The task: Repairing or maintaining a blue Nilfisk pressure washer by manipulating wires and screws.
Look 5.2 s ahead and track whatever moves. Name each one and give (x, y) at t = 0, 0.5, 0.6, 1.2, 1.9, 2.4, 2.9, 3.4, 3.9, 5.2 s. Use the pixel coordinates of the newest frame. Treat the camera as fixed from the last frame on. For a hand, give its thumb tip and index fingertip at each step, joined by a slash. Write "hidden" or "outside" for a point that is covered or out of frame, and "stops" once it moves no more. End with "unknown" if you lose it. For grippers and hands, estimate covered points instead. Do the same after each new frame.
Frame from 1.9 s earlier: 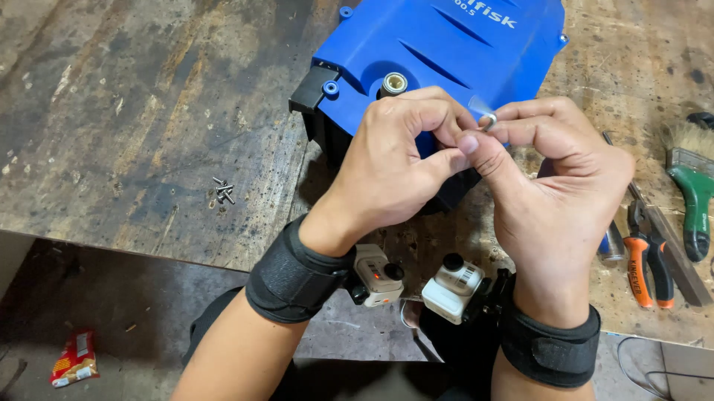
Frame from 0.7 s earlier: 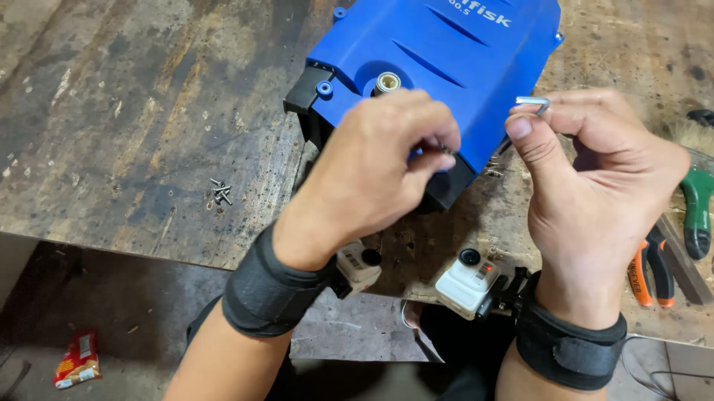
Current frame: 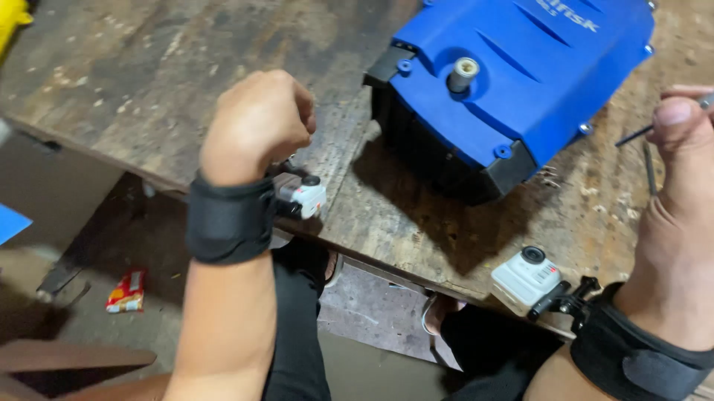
blue Nilfisk pressure washer: (515, 72) (515, 72) (515, 72) (529, 57) (530, 73) (520, 70) (531, 74) (524, 71) (537, 75) (546, 68)
silver L-shaped hex key: (660, 125) (659, 139) (655, 139) (629, 138) (572, 132) (588, 124) (568, 133) (538, 139) (546, 124) (521, 135)
left hand: (298, 132)/(307, 124) (284, 125)/(296, 117) (313, 122)/(318, 109) (528, 210)/(534, 133) (470, 187)/(470, 109) (478, 171)/(508, 83) (461, 142)/(515, 76) (442, 161)/(506, 81) (454, 169)/(493, 92) (477, 165)/(480, 150)
right hand: (677, 111)/(665, 110) (687, 115)/(678, 118) (680, 124)/(682, 121) (632, 119)/(618, 132) (553, 131)/(555, 151) (563, 124)/(560, 118) (561, 120)/(549, 133) (549, 107)/(534, 138) (533, 112)/(518, 125) (529, 127)/(526, 118)

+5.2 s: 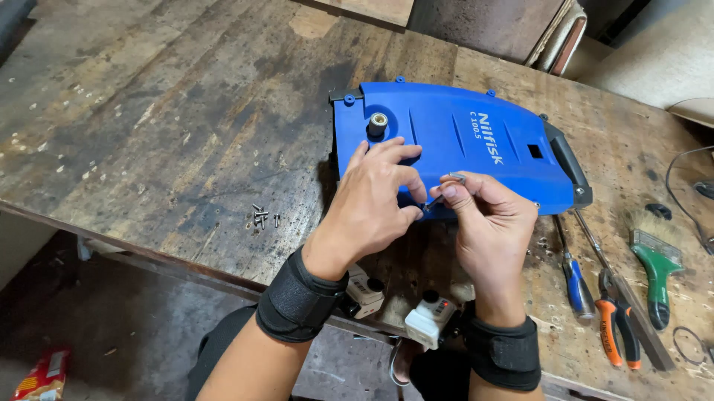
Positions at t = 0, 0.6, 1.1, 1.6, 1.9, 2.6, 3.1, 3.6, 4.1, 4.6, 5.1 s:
left hand: (416, 215)/(417, 204) (429, 206)/(426, 196) (425, 208)/(424, 202) stops
right hand: (449, 186)/(447, 180) (427, 192)/(431, 180) (447, 183)/(443, 162) (446, 187)/(436, 173) (448, 187)/(435, 177) (447, 187)/(436, 183) (450, 184)/(445, 174) (436, 197)/(452, 189) (453, 185)/(451, 176) (463, 174)/(445, 181) (441, 181)/(448, 166)

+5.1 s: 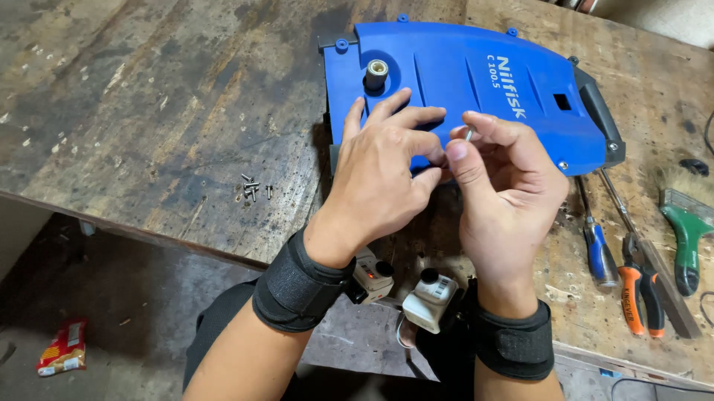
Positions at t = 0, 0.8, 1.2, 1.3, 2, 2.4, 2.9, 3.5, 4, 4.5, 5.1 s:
silver L-shaped hex key: (467, 137) (455, 149) (452, 154) (453, 150) (457, 145) (475, 139) (469, 137) (449, 163) (461, 152) (457, 144) (464, 139)
right hand: (459, 141)/(467, 122) (466, 146)/(458, 142) (463, 145)/(460, 140) (456, 147)/(467, 131) (482, 134)/(466, 142) (462, 135)/(492, 133) (461, 134)/(481, 131) (456, 145)/(470, 131) (473, 146)/(502, 99) (476, 139)/(492, 108) (468, 137)/(470, 141)

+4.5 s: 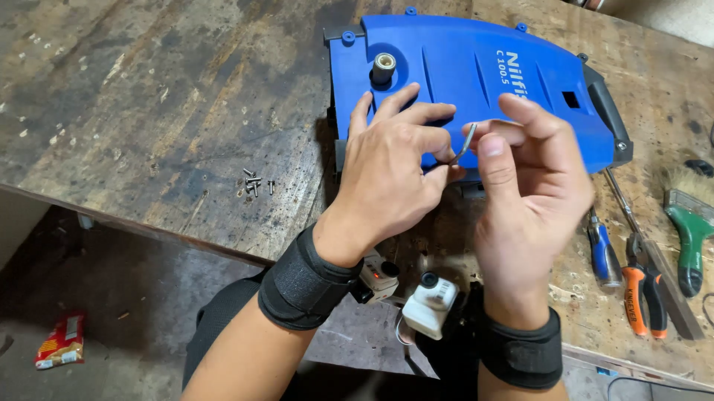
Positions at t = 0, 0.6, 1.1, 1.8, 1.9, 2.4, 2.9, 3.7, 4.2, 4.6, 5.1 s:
silver L-shaped hex key: (467, 140) (474, 135) (477, 124) (480, 136) (479, 136) (480, 136) (479, 131) (486, 134) (480, 137) (479, 129) (481, 130)
left hand: (445, 169)/(445, 165) (448, 171)/(442, 164) (449, 165)/(452, 159) (461, 156)/(458, 155) (461, 155)/(453, 160) (462, 156)/(457, 154) (452, 150)/(440, 158) (457, 155)/(450, 153) (454, 152)/(444, 156) (451, 156)/(445, 158) (457, 154)/(444, 158)
right hand: (488, 136)/(505, 104) (478, 134)/(480, 138) (470, 136)/(469, 137) (457, 143)/(465, 145) (457, 144)/(467, 136) (468, 139)/(478, 147) (458, 143)/(468, 141) (461, 140)/(470, 146) (456, 144)/(469, 149) stops

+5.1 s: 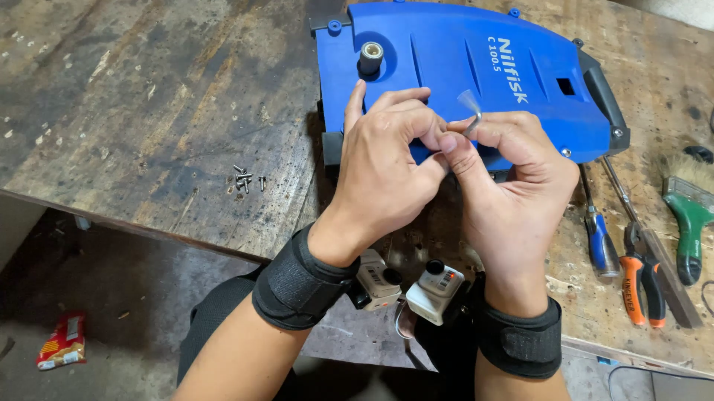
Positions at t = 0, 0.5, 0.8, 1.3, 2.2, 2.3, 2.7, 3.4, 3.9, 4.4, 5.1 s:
silver L-shaped hex key: (473, 120) (469, 120) (479, 121) (504, 122) (553, 115) (561, 111) (580, 106) (602, 131) (572, 121) (551, 114) (574, 121)
small metal screw: hidden hidden hidden (443, 163) (300, 121) (259, 136) (251, 165) (238, 213) stops
left hand: (450, 146)/(436, 150) (448, 150)/(442, 148) (444, 150)/(446, 147) (443, 180)/(446, 146) (305, 126)/(306, 110) (265, 138)/(266, 119) (243, 155)/(236, 137) (495, 215)/(520, 162) (470, 226)/(485, 194) (459, 241)/(474, 172) (449, 215)/(454, 143)
right hand: (445, 138)/(456, 140) (446, 137)/(457, 139) (445, 137)/(456, 138) (471, 130)/(484, 137) (519, 117)/(532, 123) (528, 114)/(541, 124) (550, 120)/(556, 115) (622, 132)/(621, 123) (588, 124)/(585, 117) (566, 117)/(556, 115) (598, 125)/(584, 117)

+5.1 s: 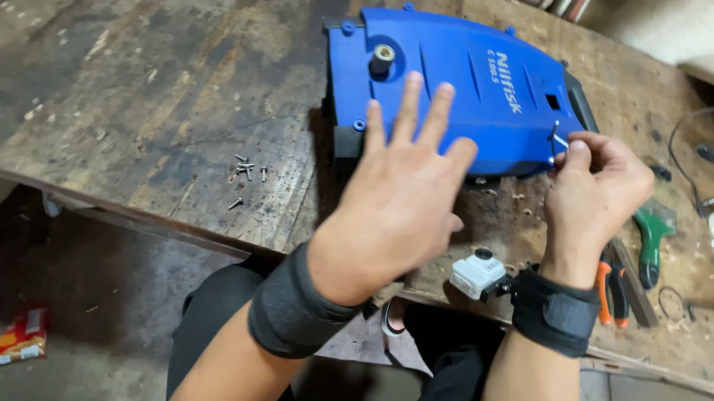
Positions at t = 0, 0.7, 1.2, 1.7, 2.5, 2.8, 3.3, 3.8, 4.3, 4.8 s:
blue Nilfisk pressure washer: (463, 96) (448, 97) (448, 106) stops
silver L-shaped hex key: (559, 139) (487, 142) (477, 167) (474, 169) (484, 163) (481, 165) (468, 169) (478, 132) (459, 141) (450, 162)
small metal screw: (551, 162) (551, 162) (551, 162) (450, 174) hidden hidden hidden hidden (460, 177) (455, 176)
left hand: (449, 219)/(457, 151) (441, 221)/(453, 146) (448, 176)/(464, 144) (452, 170)/(459, 166) (459, 172)/(461, 168) (460, 176)/(460, 173) (462, 177)/(465, 168) (431, 153)/(452, 130) (428, 160)/(468, 131) (422, 159)/(434, 156)
right hand: (580, 144)/(568, 136) (506, 156)/(502, 146) (503, 183)/(499, 168) (497, 183)/(494, 171) (498, 169)/(499, 150) (505, 166)/(514, 153) (484, 161)/(499, 152) (467, 165)/(468, 145) (481, 174)/(471, 159) (475, 180)/(466, 159)

